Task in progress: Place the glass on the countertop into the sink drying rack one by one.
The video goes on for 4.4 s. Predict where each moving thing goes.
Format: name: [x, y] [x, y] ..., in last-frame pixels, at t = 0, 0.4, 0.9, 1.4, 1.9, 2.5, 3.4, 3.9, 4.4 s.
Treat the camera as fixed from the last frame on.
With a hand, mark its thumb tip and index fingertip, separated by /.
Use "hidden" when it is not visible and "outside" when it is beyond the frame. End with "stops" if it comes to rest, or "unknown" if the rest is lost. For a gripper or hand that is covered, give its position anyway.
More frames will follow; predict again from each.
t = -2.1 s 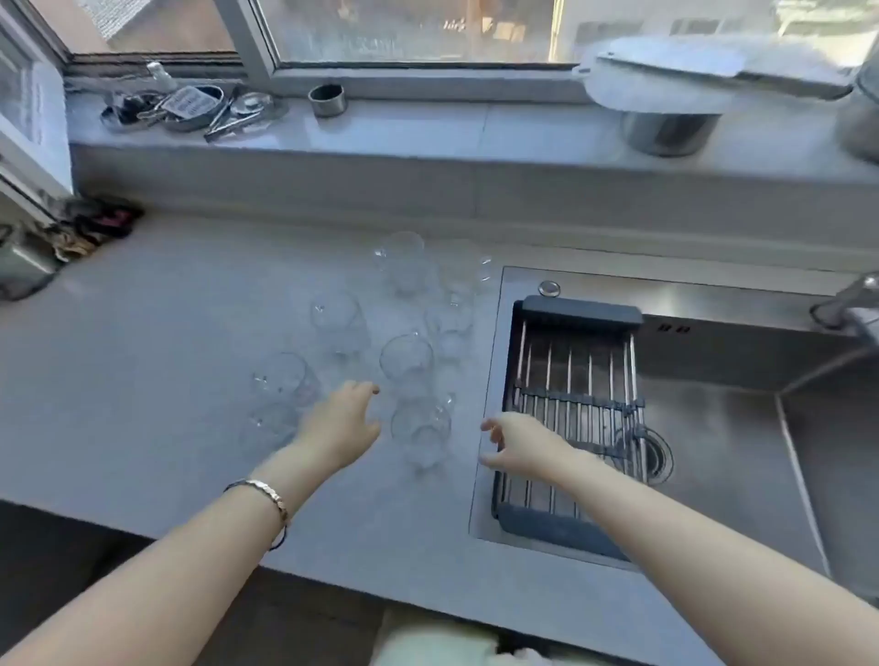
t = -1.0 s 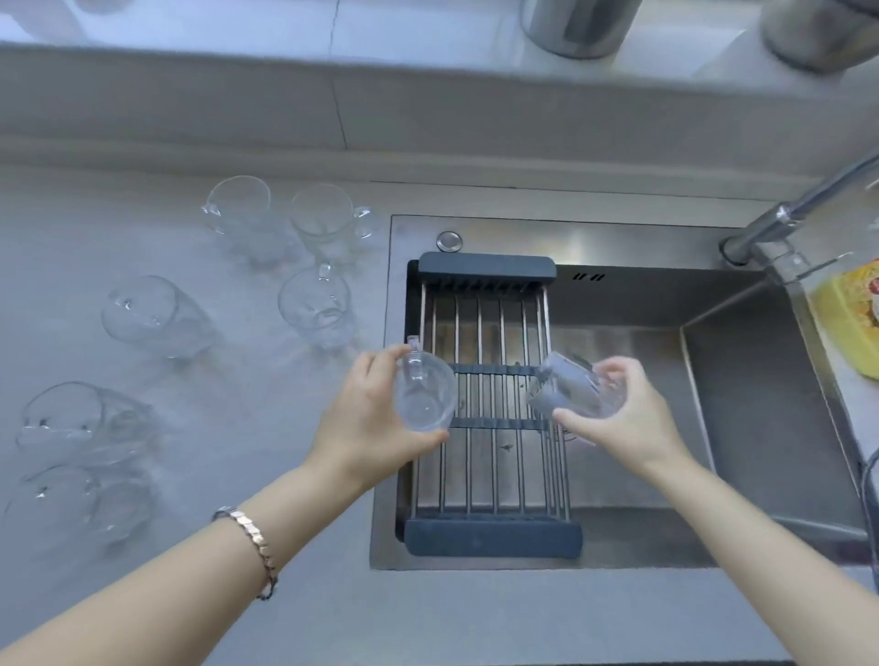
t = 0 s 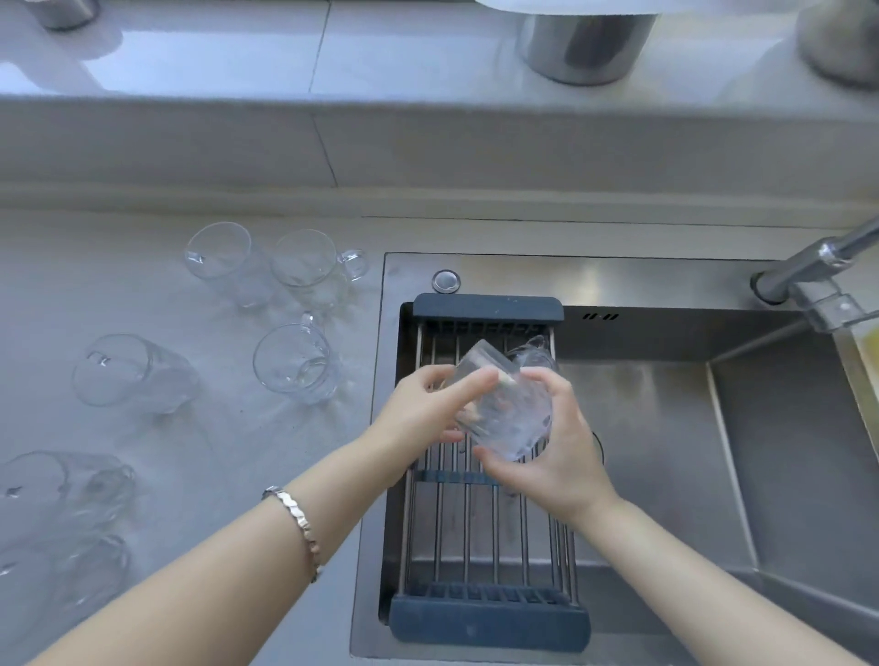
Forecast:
clear glass mug: [500, 401] [453, 356] [451, 354] stops
clear glass mug: [297, 363] [297, 363] [304, 356] [291, 364] [353, 439] [399, 476] [354, 470] [514, 494] [506, 422]
clear glass mug: [310, 266] [310, 266] [310, 266] [328, 274] [498, 478] [509, 532] [447, 407] stops
left hand: [494, 374]/[467, 369] [379, 406]/[383, 388] [335, 376]/[275, 304] [311, 387]/[263, 324] [380, 474]/[338, 393] [429, 523]/[388, 425] [383, 506]/[334, 419] [461, 471]/[453, 456] [377, 476]/[385, 464]
right hand: [473, 448]/[512, 370] [430, 378]/[468, 337] [378, 328]/[400, 264] [354, 309]/[369, 312] [536, 491]/[523, 455] [490, 574]/[514, 481] [428, 485]/[460, 387] [510, 535]/[513, 455] [501, 450]/[501, 391]

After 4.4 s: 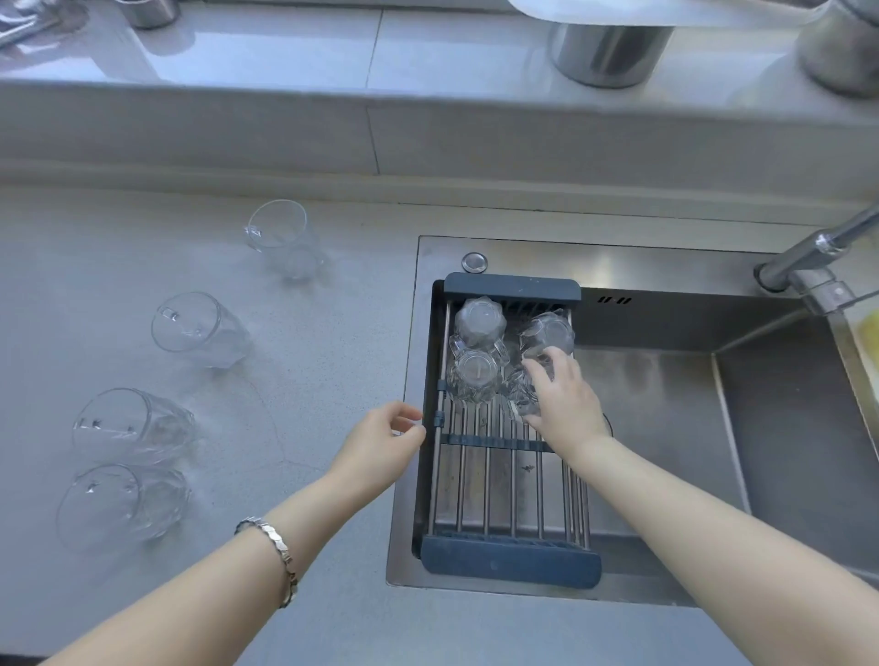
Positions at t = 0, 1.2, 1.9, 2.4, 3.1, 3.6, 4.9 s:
clear glass mug: [547, 336] [522, 335] [528, 332] stops
clear glass mug: [199, 330] [199, 330] [202, 326] [425, 421] [468, 432] stops
clear glass mug: [133, 427] [133, 427] [131, 424] [252, 399] [383, 467] [522, 482] [534, 435]
left hand: [419, 421]/[425, 414] [383, 399]/[386, 387] [160, 438]/[141, 384] [274, 420]/[264, 352] [408, 485]/[393, 412] [537, 466]/[504, 413] [263, 471]/[248, 392]
right hand: [525, 413]/[525, 360] [507, 346]/[509, 316] [182, 365]/[219, 306] [397, 415]/[432, 386] [448, 449]/[476, 399] [497, 538]/[529, 449] [421, 443]/[411, 415]

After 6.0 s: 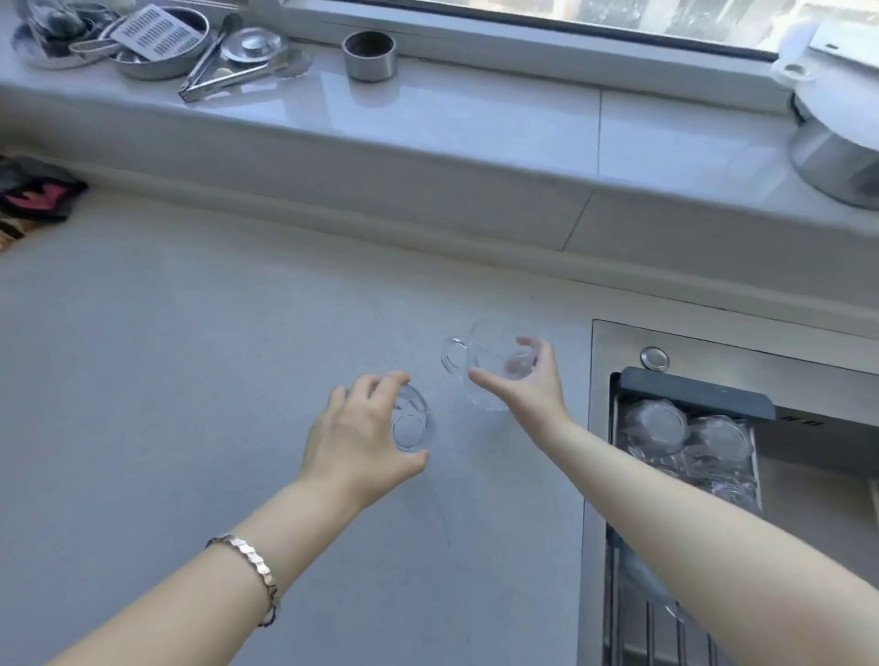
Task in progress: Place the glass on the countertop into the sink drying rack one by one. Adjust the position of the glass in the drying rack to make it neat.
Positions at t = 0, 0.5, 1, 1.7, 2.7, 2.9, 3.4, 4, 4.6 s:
clear glass mug: [496, 363] outside outside outside outside outside outside outside [681, 662]
clear glass mug: [400, 417] [522, 577] outside outside outside outside outside outside outside
left hand: [429, 439]/[408, 366] [574, 635]/[547, 524] outside/[613, 629] outside/[675, 646] outside/[661, 618] outside/[663, 617] outside/[706, 626] outside/[673, 649] outside/[677, 637]
right hand: [468, 371]/[510, 339] outside/[801, 646] outside/[715, 625] outside/[691, 622] outside/[714, 644] outside/[679, 658] outside outside/[757, 665] outside

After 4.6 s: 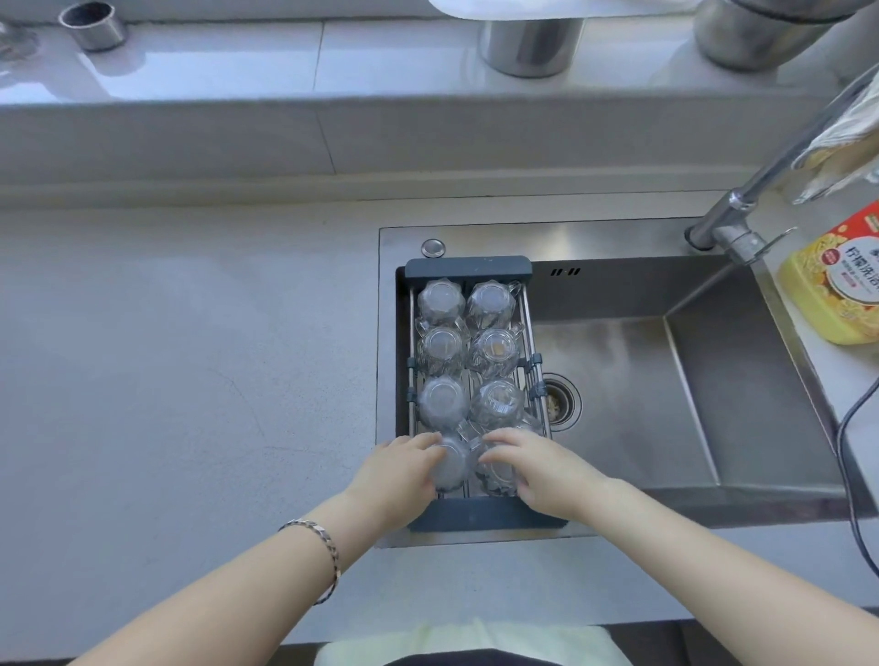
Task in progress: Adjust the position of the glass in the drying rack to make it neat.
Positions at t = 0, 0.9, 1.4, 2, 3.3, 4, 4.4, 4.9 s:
clear glass mug: [490, 305] [493, 297] [537, 298] [491, 298] stops
clear glass mug: [496, 352] [496, 352] [496, 352] [496, 352] [497, 339] [521, 343] [491, 345] [493, 345]
left hand: [427, 468]/[446, 446] [429, 306]/[463, 283] [446, 303]/[434, 265] [461, 304]/[431, 285] [465, 362]/[453, 324] [427, 349]/[464, 341] [429, 351]/[459, 323] [418, 355]/[428, 308]
right hand: [522, 468]/[478, 454] [480, 311]/[503, 276] [520, 324]/[549, 275] [483, 315]/[499, 278] [480, 355]/[505, 311] [505, 364]/[521, 310] [472, 362]/[495, 319] [481, 354]/[508, 325]

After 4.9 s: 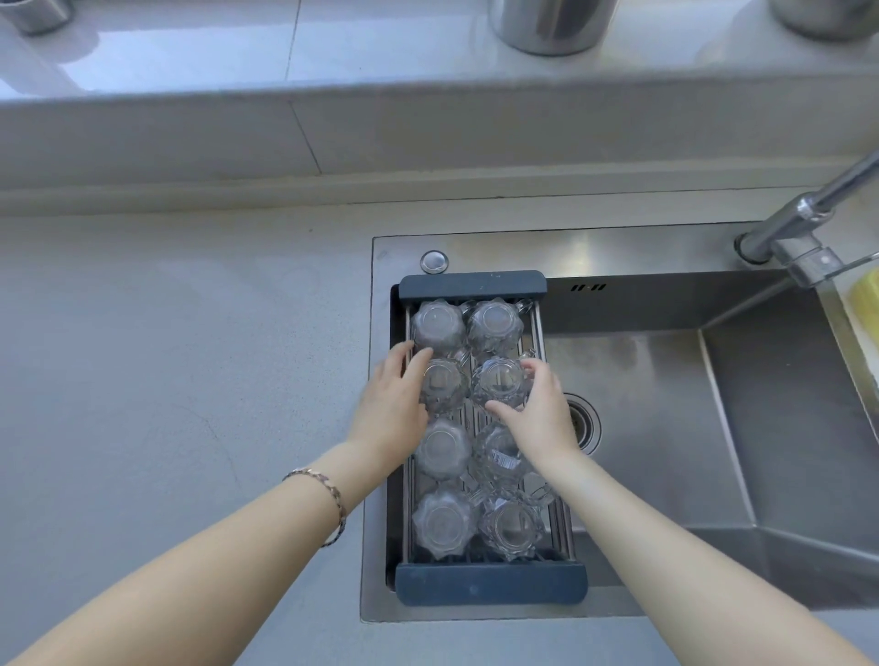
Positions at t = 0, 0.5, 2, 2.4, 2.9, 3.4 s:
left hand: [413, 398]/[426, 341] [424, 455]/[473, 423] [454, 460]/[429, 414] [454, 462]/[428, 411] [458, 526]/[438, 478] [461, 535]/[447, 480]
right hand: [486, 396]/[519, 358] [482, 475]/[505, 414] [497, 467]/[519, 404] [480, 464]/[506, 417] [526, 477]/[549, 434] [485, 540]/[515, 475]

